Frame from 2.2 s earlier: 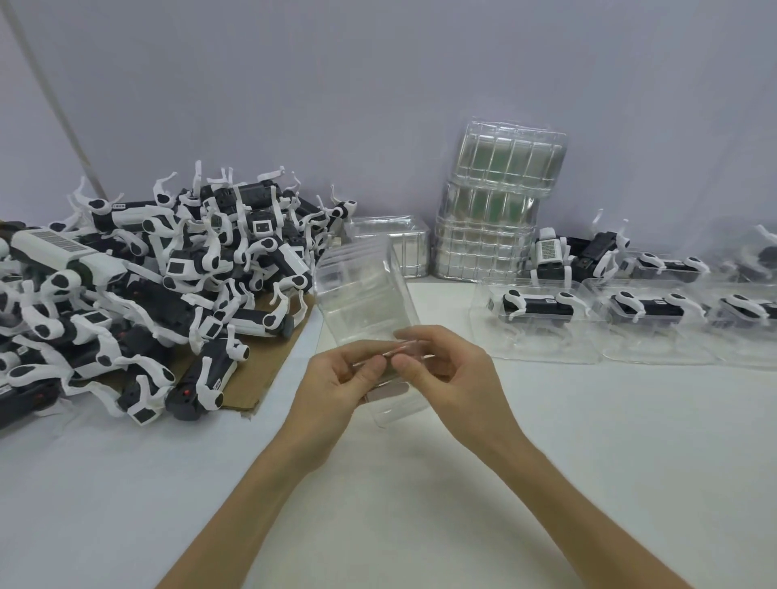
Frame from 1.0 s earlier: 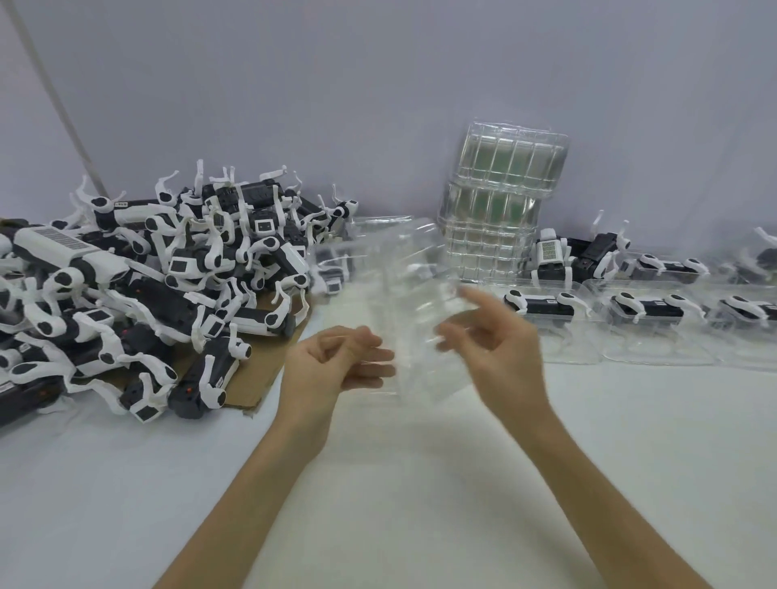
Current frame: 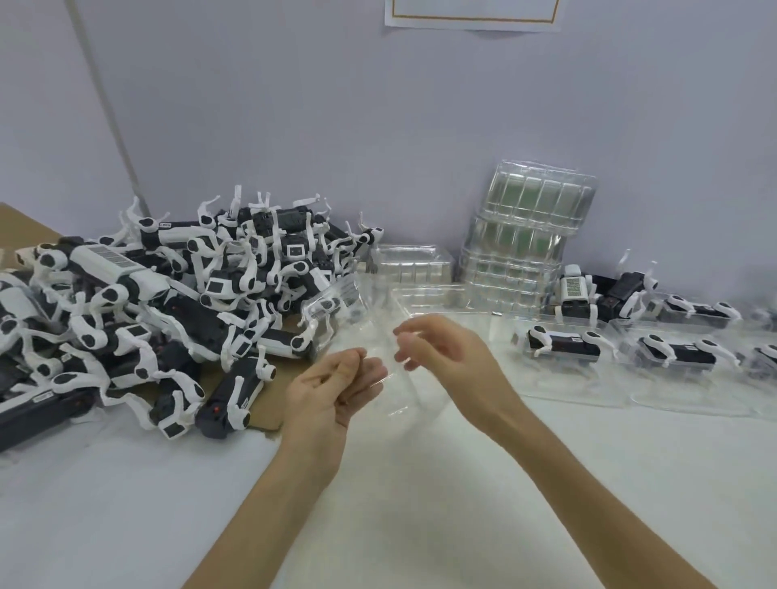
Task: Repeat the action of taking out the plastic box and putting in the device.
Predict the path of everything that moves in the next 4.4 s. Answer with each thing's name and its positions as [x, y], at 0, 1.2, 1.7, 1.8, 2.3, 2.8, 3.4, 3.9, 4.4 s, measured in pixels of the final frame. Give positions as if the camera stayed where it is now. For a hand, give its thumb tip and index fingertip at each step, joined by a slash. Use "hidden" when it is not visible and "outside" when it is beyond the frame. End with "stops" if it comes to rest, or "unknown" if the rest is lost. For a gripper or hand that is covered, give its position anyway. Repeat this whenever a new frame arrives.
clear plastic tray: [370, 340] [413, 344] [394, 360] [396, 362] [416, 328] [426, 404] [426, 404] [426, 404] [459, 432]
black and white robot dog toy: [236, 396] [236, 396] [236, 396] [236, 396] [236, 396] [259, 380] [371, 345] [503, 310] [500, 322]
left hand: [356, 359]/[366, 355] [380, 360]/[375, 350] [415, 385]/[436, 385] [413, 383]/[431, 386] [380, 367]/[358, 352] [271, 341]/[279, 350] [314, 329]/[330, 330] [344, 350]/[347, 335] [413, 423]/[419, 402]
right hand: [399, 338]/[394, 336] [445, 371]/[434, 347] [421, 382]/[417, 359] [416, 383]/[413, 359] [444, 369]/[434, 334] [447, 381]/[430, 370] [396, 405]/[415, 343] [496, 337]/[506, 301] [505, 341]/[514, 315]

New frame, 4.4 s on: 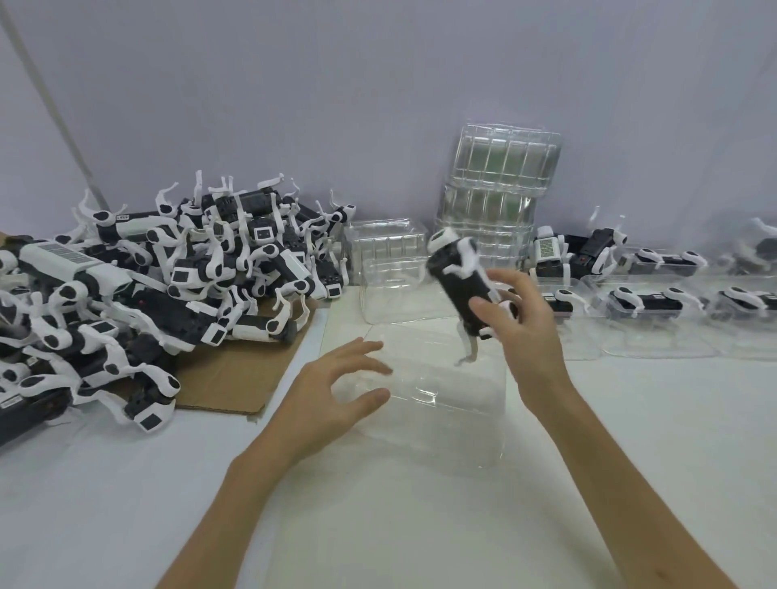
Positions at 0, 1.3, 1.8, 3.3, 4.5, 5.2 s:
clear plastic tray: [431, 395] [434, 395] [422, 374] [410, 331] [543, 254] [728, 216]
black and white robot dog toy: [465, 284] [436, 358] [420, 349] [412, 327] [543, 252] [718, 203]
left hand: [389, 391]/[393, 371] [388, 377]/[394, 347] [364, 348]/[359, 341] [365, 342]/[337, 313] [339, 352]/[352, 345] [379, 388]/[387, 384]
right hand: [473, 303]/[480, 277] [446, 336]/[441, 321] [477, 307]/[469, 320] [453, 320]/[457, 318] [552, 287]/[535, 260] [733, 231]/[709, 215]

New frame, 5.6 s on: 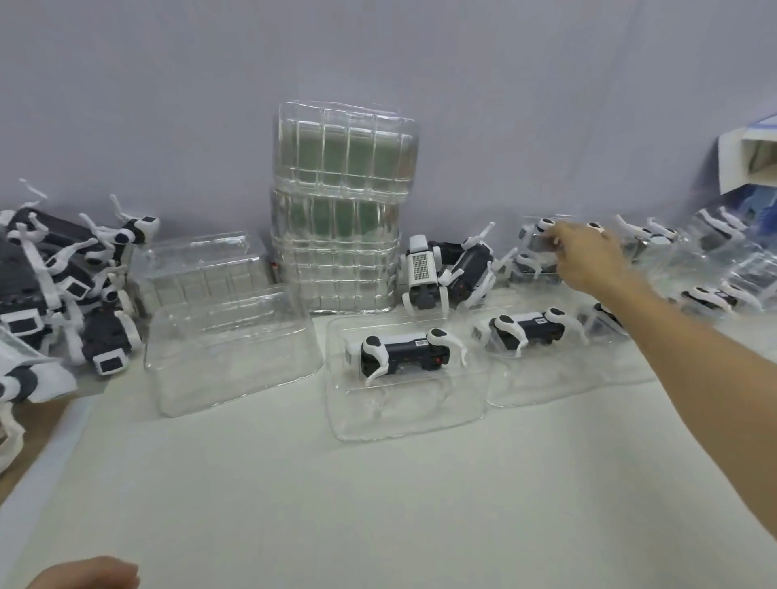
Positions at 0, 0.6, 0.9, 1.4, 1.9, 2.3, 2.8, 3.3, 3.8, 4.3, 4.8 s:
clear plastic tray: [233, 350] [233, 350] [233, 350] [204, 352] [54, 450] outside outside outside hidden hidden hidden
clear plastic tray: hidden hidden hidden hidden hidden hidden hidden hidden hidden outside [193, 303]
right hand: [567, 252]/[548, 231] [429, 246]/[411, 212] [81, 356]/[64, 306] [190, 404]/[176, 306] [88, 420]/[91, 375] outside/[11, 495] outside outside/[21, 571] outside [48, 567]/[23, 493] [215, 357]/[203, 294]

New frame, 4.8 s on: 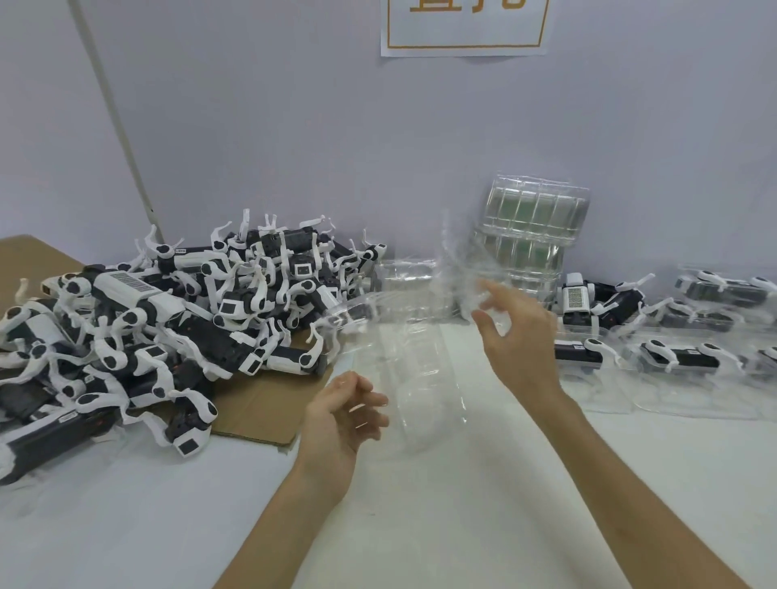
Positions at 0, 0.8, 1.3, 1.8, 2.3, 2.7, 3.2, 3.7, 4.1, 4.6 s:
clear plastic tray: [395, 370] [390, 367] [438, 349] [460, 340] [455, 434] [455, 434] [455, 434] [455, 434] [467, 467] [466, 465]
clear plastic tray: [492, 273] [428, 340] stops
black and white robot dog toy: [293, 359] [293, 359] [293, 359] [293, 359] [307, 354] [321, 314] [493, 346] [479, 338] [448, 377] [454, 402]
left hand: [358, 375]/[367, 392] [346, 390]/[352, 392] [393, 387]/[398, 407] [358, 412]/[378, 380] [330, 363]/[320, 345] [321, 305]/[331, 312] [487, 387]/[503, 368] [389, 395]/[401, 369] [391, 395]/[407, 362] [387, 398]/[422, 372]
right hand: [475, 309]/[477, 276] [430, 403]/[430, 382] [484, 373]/[475, 360] [510, 356]/[498, 349] [486, 388]/[475, 380] [533, 361]/[519, 354] [509, 346]/[488, 319] [490, 376]/[491, 321] [476, 401]/[452, 361] [483, 410]/[454, 388]

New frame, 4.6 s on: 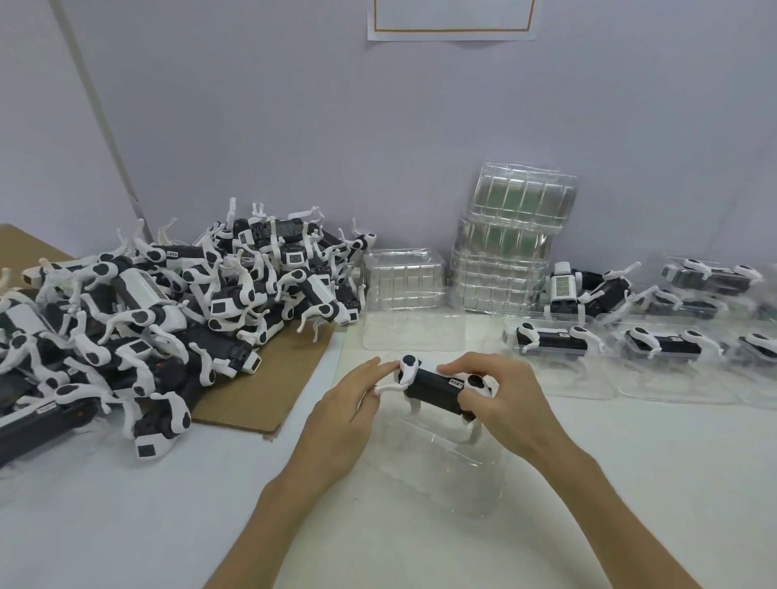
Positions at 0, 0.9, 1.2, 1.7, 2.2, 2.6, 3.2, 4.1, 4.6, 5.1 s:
clear plastic tray: [435, 447] [441, 441] [431, 423] [421, 378] [420, 369] [417, 372] [434, 405] [535, 295] [702, 319] [703, 314]
black and white robot dog toy: [437, 389] [436, 397] [425, 391] [417, 364] [414, 360] [412, 359] [429, 382] [533, 289] [693, 309] [703, 307]
left hand: [372, 385]/[405, 360] [370, 390]/[399, 374] [376, 387]/[364, 356] [372, 371]/[351, 335] [387, 387]/[347, 342] [370, 364]/[329, 334] [366, 378]/[363, 357] [323, 376]/[326, 360] [322, 379]/[320, 365] [322, 380]/[321, 365]
right hand: [465, 396]/[437, 375] [455, 403]/[434, 378] [450, 375]/[458, 350] [468, 356]/[470, 321] [458, 359]/[472, 318] [454, 362]/[466, 318] [451, 366]/[481, 325] [538, 319]/[522, 284] [688, 336]/[666, 311] [719, 336]/[686, 305]

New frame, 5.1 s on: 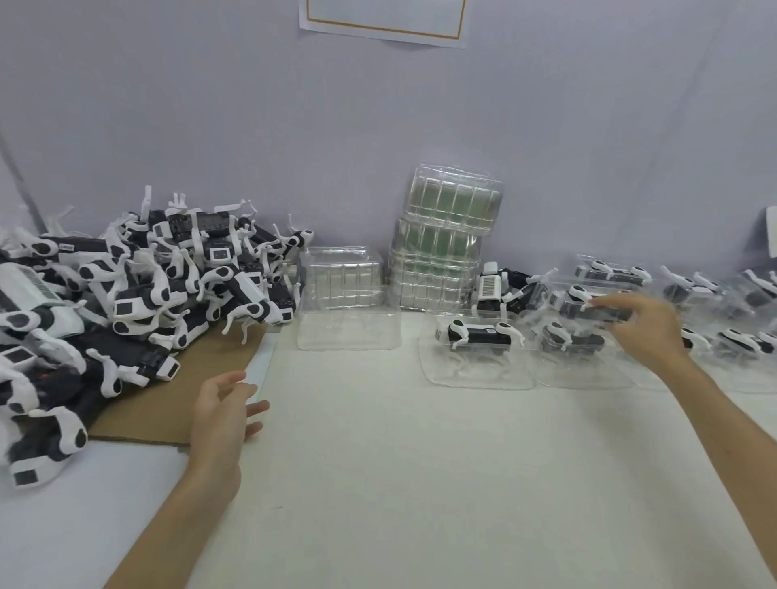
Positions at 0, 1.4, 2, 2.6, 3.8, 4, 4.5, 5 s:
clear plastic tray: [601, 310] [544, 303] stops
clear plastic tray: [348, 329] [298, 341] [303, 339] [296, 301] [341, 384] stops
black and white robot dog toy: [601, 304] [547, 300] stops
white-backed robot dog toy: [30, 298] [30, 298] [30, 298] [30, 298] hidden hidden [103, 340] [136, 283]
left hand: [247, 384]/[246, 368] [307, 376]/[317, 375] [290, 359]/[319, 355] [280, 369]/[286, 355] [181, 312]/[182, 310] [122, 284]/[141, 295] [141, 344]/[125, 336] [55, 236]/[57, 244]
right hand: [616, 329]/[591, 302] [325, 381]/[321, 365] [339, 358]/[328, 370] [349, 352]/[343, 327] [364, 378]/[351, 386] [365, 379]/[352, 386] [364, 378]/[351, 388] [362, 375]/[349, 359]

